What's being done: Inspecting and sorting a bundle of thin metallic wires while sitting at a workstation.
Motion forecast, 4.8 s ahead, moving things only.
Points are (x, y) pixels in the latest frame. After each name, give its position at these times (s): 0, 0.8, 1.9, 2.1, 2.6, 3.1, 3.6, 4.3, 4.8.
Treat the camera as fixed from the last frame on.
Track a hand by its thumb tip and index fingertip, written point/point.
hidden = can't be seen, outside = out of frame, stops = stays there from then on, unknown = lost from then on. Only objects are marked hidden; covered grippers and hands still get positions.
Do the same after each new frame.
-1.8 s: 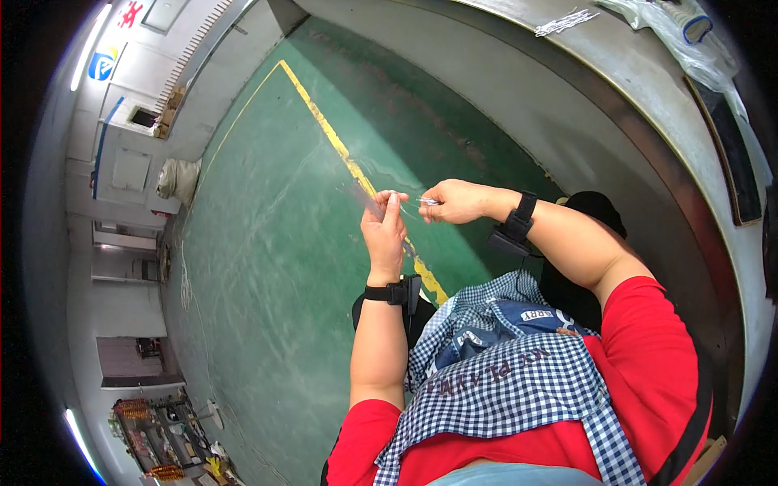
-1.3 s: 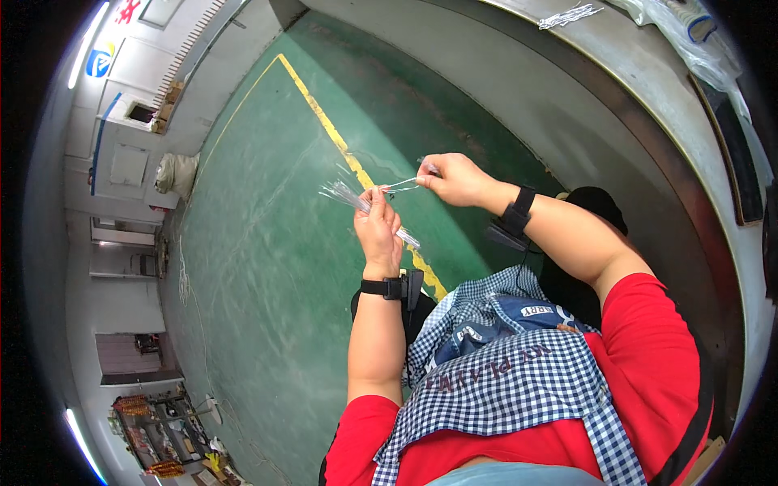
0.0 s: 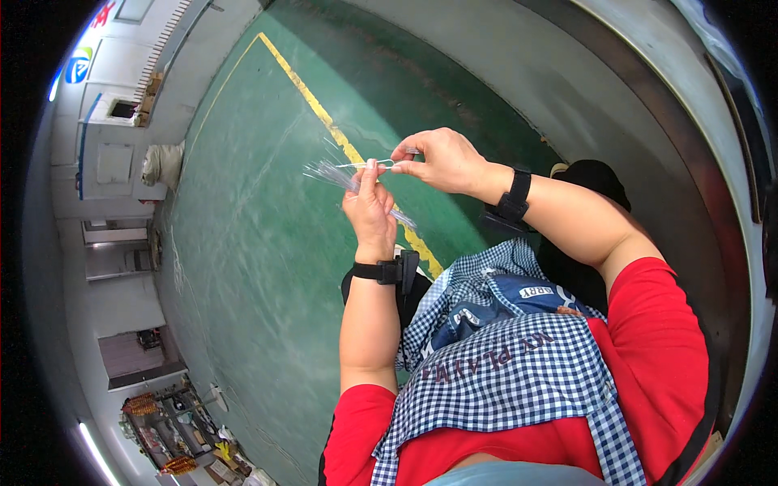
large bundle of thin silver wires: (362, 192) (364, 191) (368, 192) (369, 190) (367, 193) (358, 194) (356, 195) (351, 199) (379, 191)
left hand: (369, 164)/(376, 167) (374, 163)/(381, 167) (377, 165)/(383, 165) (375, 163)/(381, 165) (376, 165)/(380, 165) (364, 165)/(370, 169) (359, 166)/(366, 171) (350, 170)/(355, 180) (382, 163)/(394, 172)
right hand: (399, 168)/(404, 160) (400, 169)/(405, 162) (398, 171)/(405, 172) (394, 171)/(398, 177) (399, 170)/(406, 164) (396, 177)/(402, 181) stops

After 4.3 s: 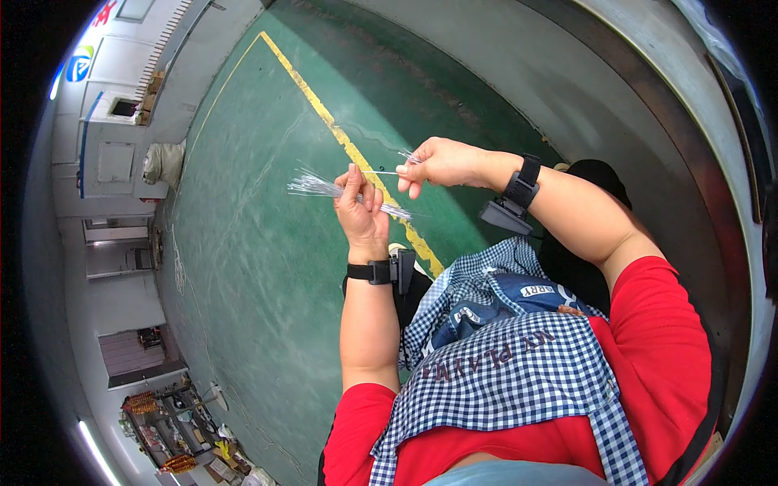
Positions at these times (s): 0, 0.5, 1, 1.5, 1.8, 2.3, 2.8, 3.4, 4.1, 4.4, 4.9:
large bundle of thin silver wires: (351, 197) (379, 189) (356, 192) (354, 196) (348, 196) (310, 218) (289, 322) (304, 264) (386, 182) stops
small bunch of twisted wires: (412, 158) (416, 154) (417, 159) (418, 184) (423, 185) (439, 147) (436, 142) (430, 135) (444, 144) (441, 158) (441, 173)
thin silver wire strand: hidden hidden hidden (411, 212) (412, 205) (407, 166) (402, 164) (412, 150) (400, 130) (413, 138) (408, 175)
left hand: (350, 168)/(355, 178) (383, 162)/(394, 170) (333, 172)/(353, 167) (325, 177)/(343, 173) (319, 180)/(337, 175) (283, 207)/(306, 200) (271, 318)/(289, 301) (268, 251)/(292, 244) (381, 155)/(398, 149) stops
right hand: (397, 170)/(405, 187) (397, 155)/(401, 183) (399, 169)/(407, 184) (421, 219)/(416, 199) (438, 208)/(431, 196) (453, 154)/(454, 153) (449, 152)/(448, 147) (431, 155)/(435, 148) (421, 166)/(425, 167) (420, 178)/(425, 180) (424, 199)/(431, 201)

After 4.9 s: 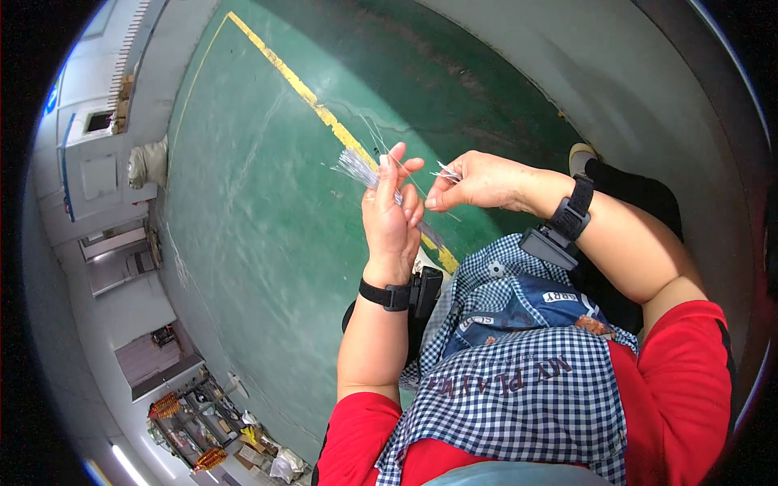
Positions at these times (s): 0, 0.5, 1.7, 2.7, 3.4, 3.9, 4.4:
large bundle of thin silver wires: (387, 191) (392, 192) (385, 195) (383, 198) (387, 196) (389, 194) (374, 206)
small bunch of twisted wires: (450, 174) (459, 143) (453, 135) (449, 156) (448, 154) stops
thin silver wire strand: (411, 179) (415, 202) (455, 186) (461, 200) (463, 201) (463, 201) (411, 162)
left hand: (382, 160)/(401, 149) (388, 165)/(413, 158) (392, 161)/(406, 152) (407, 169)/(404, 159) (403, 169)/(412, 162) (406, 167)/(411, 161) (389, 170)/(388, 163)
right hand: (432, 208)/(439, 206) (431, 160)/(433, 161) (429, 156)/(431, 164) (421, 176)/(426, 185) (422, 176)/(426, 185) (422, 175)/(427, 184) (417, 165)/(421, 189)

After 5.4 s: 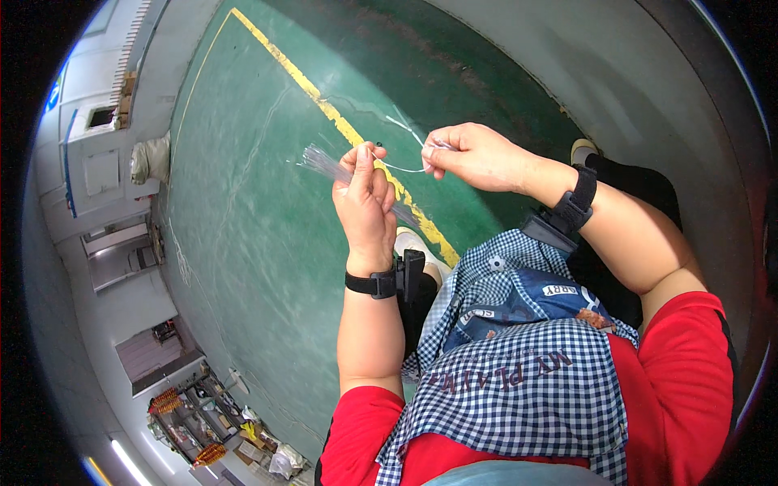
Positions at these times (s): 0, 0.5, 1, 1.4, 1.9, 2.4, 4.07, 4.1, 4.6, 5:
large bundle of thin silver wires: (357, 185) (359, 182) (361, 181) (363, 171) (364, 175) (363, 175) (377, 180) stops
small bunch of twisted wires: (442, 147) (441, 169) (440, 168) (437, 165) (423, 151) (436, 126) (437, 128) (437, 129) (436, 142) (434, 148)
thin silver wire strand: (417, 168) (412, 182) (404, 171) (410, 159) (394, 148) (399, 139) (399, 142) (399, 143) (392, 145) (392, 146)
left hand: (360, 151)/(371, 148) (360, 150)/(374, 148) (367, 150)/(379, 142) (374, 144)/(384, 140) (362, 143)/(369, 145) (365, 142)/(370, 147) (379, 143)/(392, 133) (379, 143)/(393, 135) (380, 141)/(391, 145) (381, 142)/(393, 146)
right hand: (428, 153)/(435, 168) (420, 178)/(433, 190) (422, 179)/(435, 191) (434, 178)/(435, 180) (421, 157)/(424, 155) (429, 131)/(433, 129) (421, 140)/(428, 146) (421, 142)/(428, 148) (425, 155)/(427, 135) (428, 153)/(427, 144)

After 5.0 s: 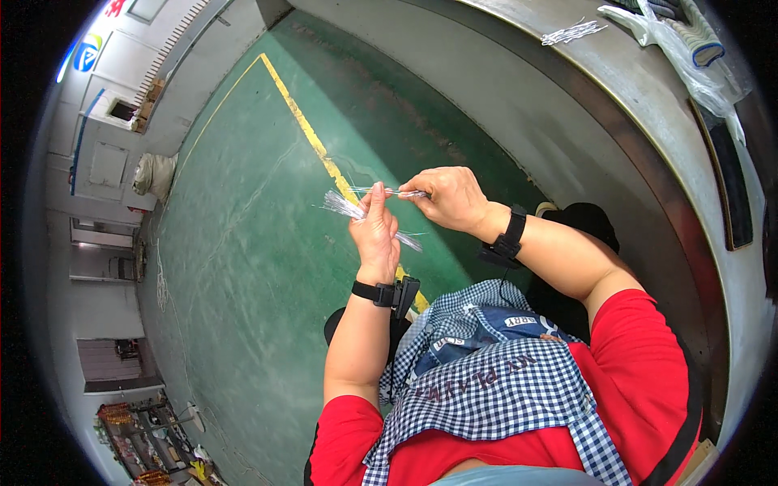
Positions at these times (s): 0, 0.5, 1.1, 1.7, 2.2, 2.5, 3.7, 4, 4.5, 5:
large bundle of thin silver wires: (370, 219) (371, 219) (369, 219) (358, 221) (354, 222) (360, 220) (363, 223) (353, 228) stops
small bunch of twisted wires: (415, 194) (419, 184) (419, 190) (422, 189) (420, 197) (462, 141) (613, 43) (589, 45) (597, 35) (597, 35)
thin silver wire strand: (384, 191) (386, 192) (390, 195) (388, 197) (385, 201) (403, 105) (578, 29) hidden hidden hidden
left hand: (377, 187)/(385, 193) (375, 189)/(385, 193) (378, 189)/(386, 195) (357, 190)/(365, 196) (351, 192)/(360, 201) (346, 187)/(362, 179) (356, 187)/(369, 189) (343, 193)/(358, 194) (343, 194)/(357, 194) (353, 189)/(363, 191)
right hand: (409, 197)/(410, 191) (405, 197)/(409, 209) (408, 203)/(414, 202) (410, 197)/(416, 203) (409, 205)/(415, 210) (434, 141)/(418, 150) outside/(598, 13) outside/(594, 15) (611, 37)/(613, 21) unknown

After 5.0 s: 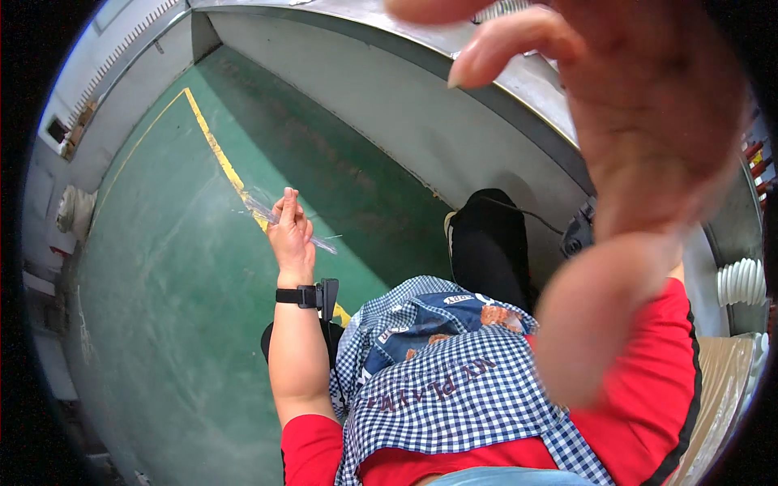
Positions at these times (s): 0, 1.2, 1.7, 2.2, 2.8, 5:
large bundle of thin silver wires: (289, 225) (284, 225) (286, 226) (284, 229) (287, 226) outside
left hand: (288, 192)/(296, 196) (286, 194)/(293, 200) (289, 193)/(296, 200) (289, 196)/(295, 202) (291, 195)/(297, 201) (142, 395)/(140, 382)

